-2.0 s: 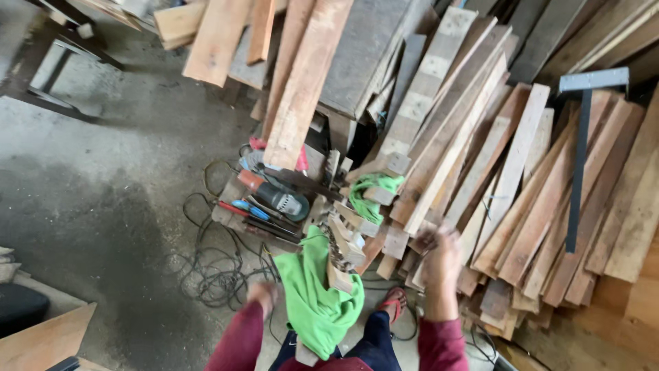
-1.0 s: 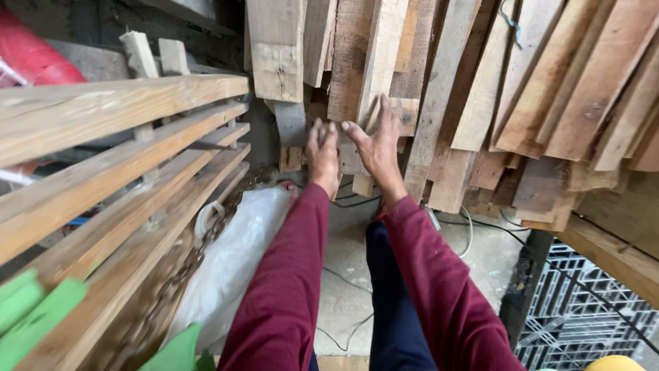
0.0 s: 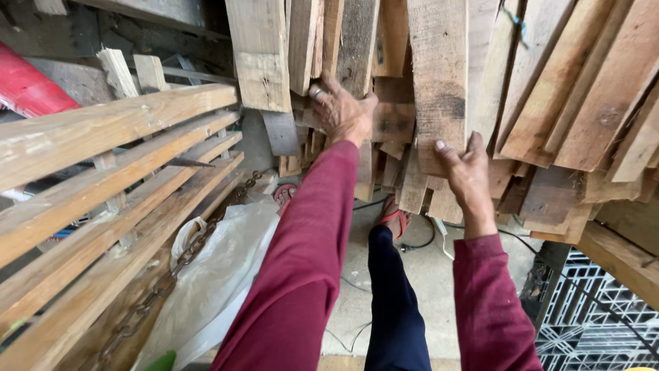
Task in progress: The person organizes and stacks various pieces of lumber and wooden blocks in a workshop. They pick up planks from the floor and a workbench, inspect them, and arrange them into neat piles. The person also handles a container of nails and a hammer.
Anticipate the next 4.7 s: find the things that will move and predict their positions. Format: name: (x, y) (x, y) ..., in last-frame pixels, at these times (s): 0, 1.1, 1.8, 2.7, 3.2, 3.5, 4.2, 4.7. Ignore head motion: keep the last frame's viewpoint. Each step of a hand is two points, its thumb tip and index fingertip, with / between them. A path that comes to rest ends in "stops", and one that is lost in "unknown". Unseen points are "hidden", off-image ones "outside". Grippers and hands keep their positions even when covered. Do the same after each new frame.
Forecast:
plank with orange and grey patches: (441, 72) (503, 77) (405, 63) (504, 90) (540, 95) (498, 83) outside outside
weathered grey-brown plank: (357, 46) (365, 30) (371, 55) (435, 81) (475, 90) (437, 76) (475, 16) (405, 236)
pale rough-sawn plank: (481, 57) (547, 39) (440, 36) (551, 66) (595, 73) (542, 67) outside (616, 302)
smooth tan-brown plank: hidden hidden (343, 53) (353, 62) (433, 72) (418, 66) (442, 100) (386, 305)
left hand: (372, 96)/(316, 65) (379, 124)/(353, 96) (377, 125)/(360, 118) (363, 85)/(326, 88) (420, 61)/(391, 54) (429, 54)/(384, 35) (426, 165)/(380, 130) outside/(383, 328)
right hand: (435, 139)/(465, 129) (510, 179)/(507, 148) (412, 119)/(402, 118) (500, 159)/(505, 124) (546, 152)/(544, 126) (495, 139)/(498, 119) outside/(641, 143) outside

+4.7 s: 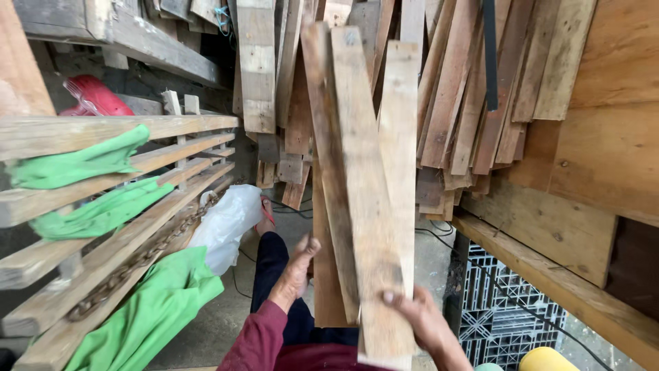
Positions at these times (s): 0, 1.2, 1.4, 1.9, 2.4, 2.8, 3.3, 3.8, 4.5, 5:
plank with orange and grey patches: (368, 191) (347, 191) (335, 294) outside outside outside outside outside outside outside
weathered grey-brown plank: (340, 191) hidden hidden hidden outside outside outside stops
pale rough-sawn plank: (399, 175) hidden hidden hidden hidden outside hidden hidden hidden hidden
smooth tan-brown plank: (323, 191) hidden hidden hidden outside outside outside outside outside outside
left hand: (319, 244)/(327, 230) (351, 326)/(298, 279) outside/(280, 334) outside outside outside outside outside outside outside
right hand: (382, 295)/(384, 286) (351, 245)/(327, 226) (299, 328)/(270, 291) outside outside outside outside outside outside outside

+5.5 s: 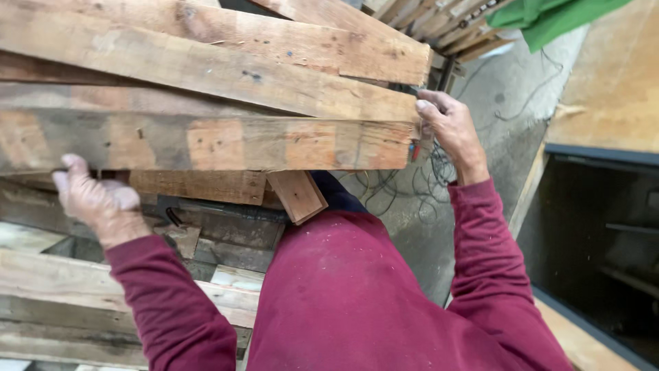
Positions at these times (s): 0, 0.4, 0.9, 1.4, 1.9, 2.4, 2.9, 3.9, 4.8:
plank with orange and grey patches: (196, 142) (178, 154) (184, 154) (208, 129) (129, 187) (120, 150) (176, 104) (171, 167) (68, 225)
weathered grey-brown plank: (185, 100) (185, 100) (185, 100) (239, 96) (234, 133) hidden hidden (208, 146) (154, 183)
smooth tan-brown plank: (206, 67) (218, 64) (222, 47) stops
left hand: (70, 151)/(70, 153) (65, 154)/(58, 148) (38, 161)/(25, 158) (128, 140)/(89, 145) (74, 148)/(51, 153) outside (316, 138)/(332, 75) (325, 155)/(333, 88) (267, 190)/(252, 178)
right hand: (419, 106)/(419, 94) (412, 136)/(410, 86) (413, 155)/(415, 148) (418, 129)/(426, 123) (427, 122)/(426, 112) (424, 116)/(425, 108) (417, 118)/(421, 109) (404, 114)/(426, 87) (264, 148)/(228, 86)

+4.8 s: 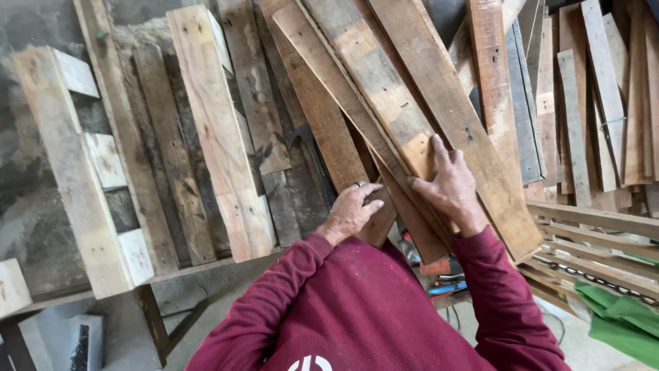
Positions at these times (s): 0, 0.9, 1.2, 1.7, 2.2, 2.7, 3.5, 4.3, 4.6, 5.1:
plank with orange and grey patches: (389, 103) (215, 169) (105, 238) (119, 265) (83, 277) (123, 269) stops
weathered grey-brown plank: (371, 118) (371, 118) (371, 118) (371, 118) (371, 118) (371, 118) (348, 131) (74, 103) (22, 55) (44, 45)
left hand: (381, 203)/(380, 186) (226, 205)/(234, 192) (102, 267)/(117, 254) (81, 284)/(74, 311) (183, 237)/(179, 219) (336, 211)/(338, 190) (358, 152)/(354, 140) (93, 108)/(114, 114) (77, 74)/(107, 82) (193, 58)/(175, 5)
right hand: (411, 181)/(440, 134) (307, 233)/(292, 195) (187, 275)/(156, 246) (138, 291)/(104, 275) (199, 239)/(189, 215) (345, 211)/(343, 196) (413, 197)/(409, 186) (262, 116)/(269, 115) (205, 17)/(208, 12) (208, 14)/(213, 11)

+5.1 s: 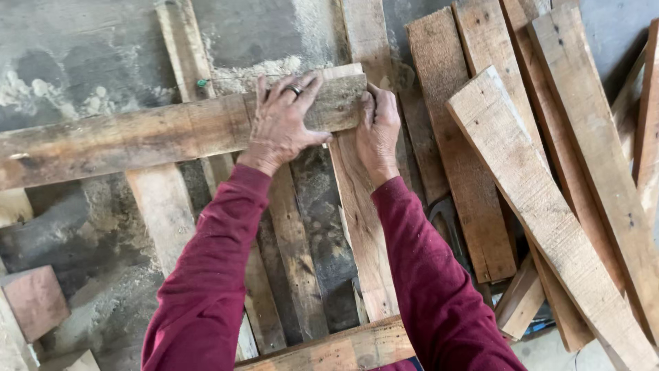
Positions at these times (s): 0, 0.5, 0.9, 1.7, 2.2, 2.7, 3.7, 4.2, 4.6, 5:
plank with orange and grey patches: (324, 352) (324, 352) (324, 352) (324, 352) outside outside outside outside outside outside
weathered grey-brown plank: (165, 136) (171, 127) (175, 127) (179, 139) hidden hidden hidden hidden hidden hidden
left hand: (332, 138)/(317, 73) (332, 129)/(332, 61) (327, 130)/(332, 58) (340, 167)/(324, 116) outside/(361, 339) outside/(364, 337) (400, 368)/(409, 334) outside/(411, 337) (398, 367)/(407, 333) (399, 367)/(402, 326)
right hand: (368, 93)/(369, 86) (368, 93)/(368, 84) (364, 93)/(366, 86) (370, 119)/(375, 103) (437, 310)/(427, 298) (423, 342)/(415, 326) (391, 291)/(383, 272) stops

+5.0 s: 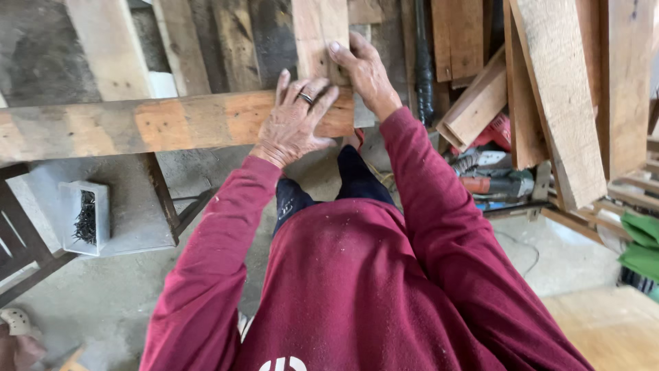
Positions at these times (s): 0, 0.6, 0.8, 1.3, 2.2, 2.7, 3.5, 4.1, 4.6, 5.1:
plank with orange and grey patches: (154, 125) (136, 132) (137, 123) (131, 129) (82, 139) (145, 128) (171, 115) (149, 119) (138, 127) (121, 154)
claw hammer with black grip: (422, 57) (422, 57) (422, 57) (422, 57) (422, 57) (422, 57) (426, 17) (401, 24) (326, 53) (264, 140)
left hand: (330, 147)/(335, 85) (101, 144)/(98, 148) (94, 128)/(107, 125) (99, 136)/(111, 139) (239, 127)/(240, 111) (294, 77)/(287, 52) (346, 141)/(354, 83) (348, 116)/(345, 77) (323, 110)/(322, 96) (259, 182)/(247, 167)
right hand: (334, 45)/(333, 33) (316, 103)/(313, 91) (321, 109)/(315, 95) (322, 111)/(313, 97) (310, 102)/(307, 79) (373, 123)/(372, 112) (412, 91)/(434, 54) (381, 94)/(396, 68) (331, 130)/(349, 88) (236, 206)/(227, 192)

